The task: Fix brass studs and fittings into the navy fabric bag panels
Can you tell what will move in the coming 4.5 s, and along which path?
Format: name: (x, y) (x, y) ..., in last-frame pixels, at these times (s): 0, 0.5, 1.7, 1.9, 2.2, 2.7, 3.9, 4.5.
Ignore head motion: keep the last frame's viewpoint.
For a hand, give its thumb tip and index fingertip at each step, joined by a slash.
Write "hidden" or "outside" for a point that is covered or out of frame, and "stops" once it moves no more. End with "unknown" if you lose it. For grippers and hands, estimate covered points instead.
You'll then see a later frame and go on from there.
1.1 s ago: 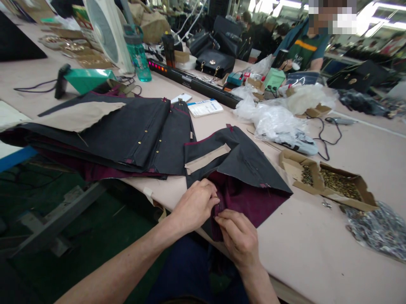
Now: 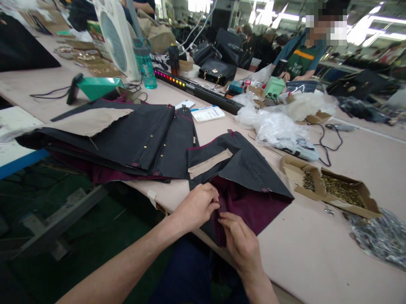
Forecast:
left hand: (218, 205)/(218, 206) (217, 203)/(217, 207) (221, 206)/(222, 200) (221, 207)/(219, 201) (220, 206)/(220, 202) (220, 207)/(222, 204) (222, 205)/(224, 202) (221, 207)/(226, 202)
right hand: (228, 225)/(219, 223) (230, 227)/(219, 224) (229, 204)/(228, 200) (228, 204)/(226, 201) (224, 205)/(226, 202) (222, 207)/(228, 203) (222, 198)/(224, 209) (224, 193)/(224, 203)

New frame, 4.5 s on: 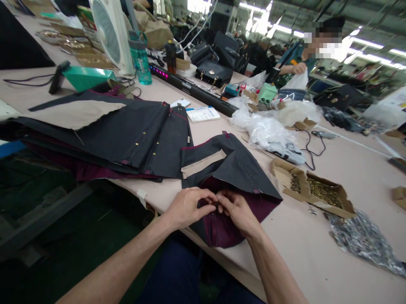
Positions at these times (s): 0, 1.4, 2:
left hand: (213, 207)/(218, 202) (203, 198)/(210, 196) (203, 201)/(211, 197)
right hand: (216, 193)/(215, 203) (217, 195)/(214, 196) (214, 194)/(211, 194)

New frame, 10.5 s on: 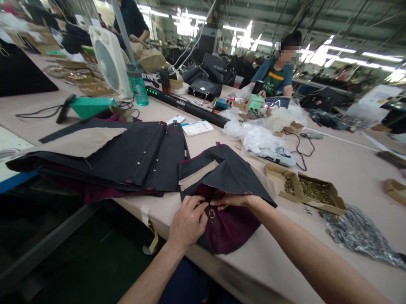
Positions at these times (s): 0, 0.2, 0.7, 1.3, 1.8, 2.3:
left hand: (203, 210)/(210, 203) (203, 208)/(209, 203) (200, 210)/(204, 206) (199, 210)/(202, 205) (195, 211)/(200, 210) (200, 210)/(206, 209)
right hand: (207, 202)/(213, 205) (210, 204)/(212, 206) (211, 205)/(210, 208) (206, 207)/(208, 209) (208, 206)/(206, 207) (216, 207)/(215, 206)

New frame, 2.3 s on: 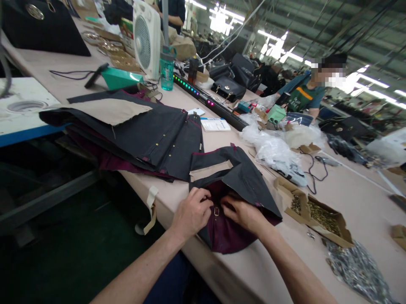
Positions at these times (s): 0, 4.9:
left hand: (208, 205)/(214, 206) (221, 224)/(212, 204)

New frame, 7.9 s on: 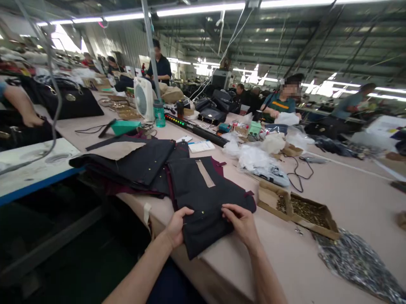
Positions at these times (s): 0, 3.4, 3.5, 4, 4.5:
navy bag panel with maroon lining: (207, 198) (214, 185) (215, 183) (206, 192) (198, 200)
right hand: (225, 210)/(223, 208) (229, 216)/(232, 217) (228, 219)/(232, 218) (317, 201)/(308, 198) (301, 208)/(299, 208)

